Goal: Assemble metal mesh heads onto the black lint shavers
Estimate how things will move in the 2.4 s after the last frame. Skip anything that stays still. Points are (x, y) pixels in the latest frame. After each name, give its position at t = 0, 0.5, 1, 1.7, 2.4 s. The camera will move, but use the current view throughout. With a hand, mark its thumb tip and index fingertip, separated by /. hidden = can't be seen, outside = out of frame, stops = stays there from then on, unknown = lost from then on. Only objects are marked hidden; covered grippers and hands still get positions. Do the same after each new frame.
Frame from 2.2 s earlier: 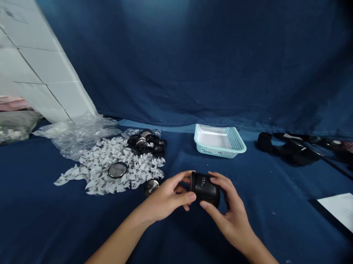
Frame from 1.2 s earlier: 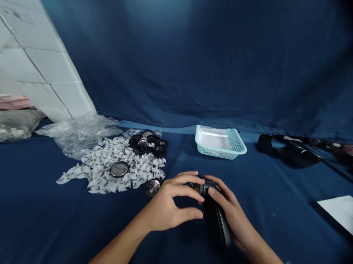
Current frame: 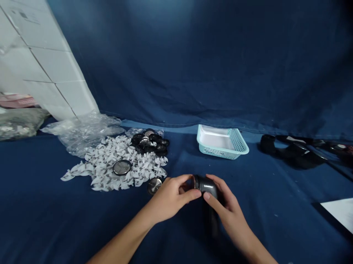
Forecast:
black lint shaver: (210, 204) (211, 205) (210, 242) (208, 249) (215, 223)
metal mesh head: (195, 184) (196, 186) (196, 202) (192, 215) (215, 188)
left hand: (200, 191)/(198, 181) (204, 201)/(203, 182) (217, 251)/(213, 195) outside/(214, 216) (214, 231)/(214, 190)
right hand: (206, 193)/(206, 177) (207, 197)/(206, 176) (204, 195)/(179, 203) (202, 208)/(188, 199) (232, 190)/(208, 175)

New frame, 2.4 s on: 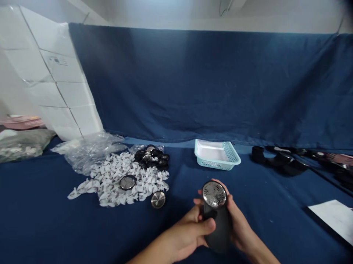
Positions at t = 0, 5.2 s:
black lint shaver: (217, 224) (164, 208)
left hand: (215, 227)/(214, 196) (158, 187)/(172, 195)

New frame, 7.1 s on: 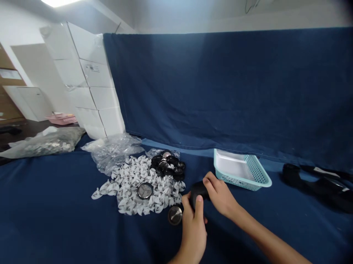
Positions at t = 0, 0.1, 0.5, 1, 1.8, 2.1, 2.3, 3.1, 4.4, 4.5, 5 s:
black lint shaver: (198, 197) (197, 195) (197, 208) (195, 206) (189, 203) (189, 203) (189, 204) (186, 197) (203, 183) (202, 184) (199, 194)
left hand: (199, 195)/(197, 196) (196, 195)/(196, 197) (189, 195)/(194, 201) (187, 188)/(193, 194) (183, 185)/(191, 192) (181, 184)/(190, 193) (182, 185)/(190, 194) (182, 183)/(184, 189) (197, 167)/(204, 176) (196, 167)/(202, 176) (195, 176)/(199, 184)
right hand: (206, 178)/(206, 185) (204, 178)/(204, 185) (198, 180)/(198, 186) (197, 181)/(193, 180) (196, 192)/(189, 171) (200, 193)/(190, 180) (197, 187)/(192, 178) (191, 185)/(189, 178) (202, 159)/(212, 173) (202, 162)/(207, 170) (203, 174)/(208, 177)

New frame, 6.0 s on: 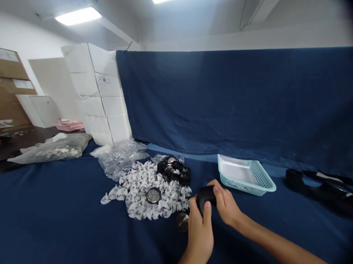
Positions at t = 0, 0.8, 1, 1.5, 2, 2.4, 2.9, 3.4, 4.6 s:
black lint shaver: (204, 199) (203, 215) (202, 210) (199, 205) (203, 216) (204, 218) (203, 216) (204, 207) (208, 210)
left hand: (208, 201)/(203, 198) (196, 195)/(201, 201) (197, 197)/(198, 201) (194, 192)/(196, 193) (196, 193)/(220, 212) (199, 194)/(222, 216) (196, 195)/(211, 212) (193, 191)/(207, 193) (205, 199)/(203, 194)
right hand: (215, 185)/(208, 192) (205, 187)/(204, 185) (204, 188)/(201, 186) (208, 176)/(200, 181) (210, 204)/(198, 184) (210, 210)/(200, 190) (205, 205)/(198, 185) (204, 194)/(199, 172) (206, 184)/(203, 184)

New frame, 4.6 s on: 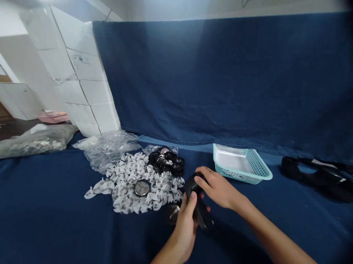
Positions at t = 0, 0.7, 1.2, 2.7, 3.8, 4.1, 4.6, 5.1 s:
black lint shaver: (199, 202) (195, 190) (191, 190) (192, 201) (193, 202) (193, 204) (193, 209) (195, 211)
metal mesh head: hidden hidden hidden (201, 178) (203, 176) (206, 180) (223, 171) (216, 199)
left hand: (196, 192)/(194, 185) (200, 197)/(189, 179) (195, 195)/(184, 180) (187, 184)/(198, 191) (187, 183)/(203, 195) (187, 183)/(205, 193) (187, 185)/(214, 203) (188, 186)/(214, 203)
right hand: (196, 176)/(194, 175) (201, 167)/(197, 179) (199, 168)/(200, 184) (201, 184)/(195, 171) (203, 182)/(198, 165) (213, 189)/(199, 186) (225, 183)/(225, 171) (221, 200)/(217, 182)

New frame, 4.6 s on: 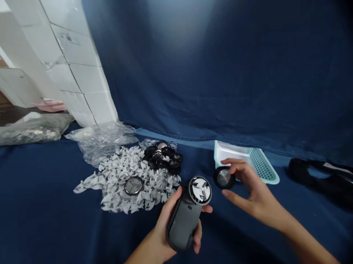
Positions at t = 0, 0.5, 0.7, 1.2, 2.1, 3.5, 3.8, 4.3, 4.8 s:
black lint shaver: (186, 216) (188, 218) (186, 216) (187, 215) (186, 215) (188, 206) (193, 209) (196, 212) (198, 214)
metal mesh head: (224, 177) (214, 208) (214, 208) (214, 208) (214, 208) (219, 179) (213, 182) (207, 186) (211, 194)
left hand: (182, 187)/(212, 211) (183, 189)/(211, 211) (182, 188)/(209, 208) (182, 188)/(207, 206) (180, 187)/(208, 206) (179, 184)/(203, 194) (185, 188)/(210, 206) (188, 189)/(210, 210) (190, 191)/(207, 200)
right hand: (225, 189)/(227, 176) (220, 207)/(216, 187) (221, 199)/(209, 188) (224, 201)/(203, 190) (224, 204)/(209, 190) (218, 185)/(219, 170) (213, 191)/(218, 181) (208, 195)/(202, 175) (215, 202)/(203, 184)

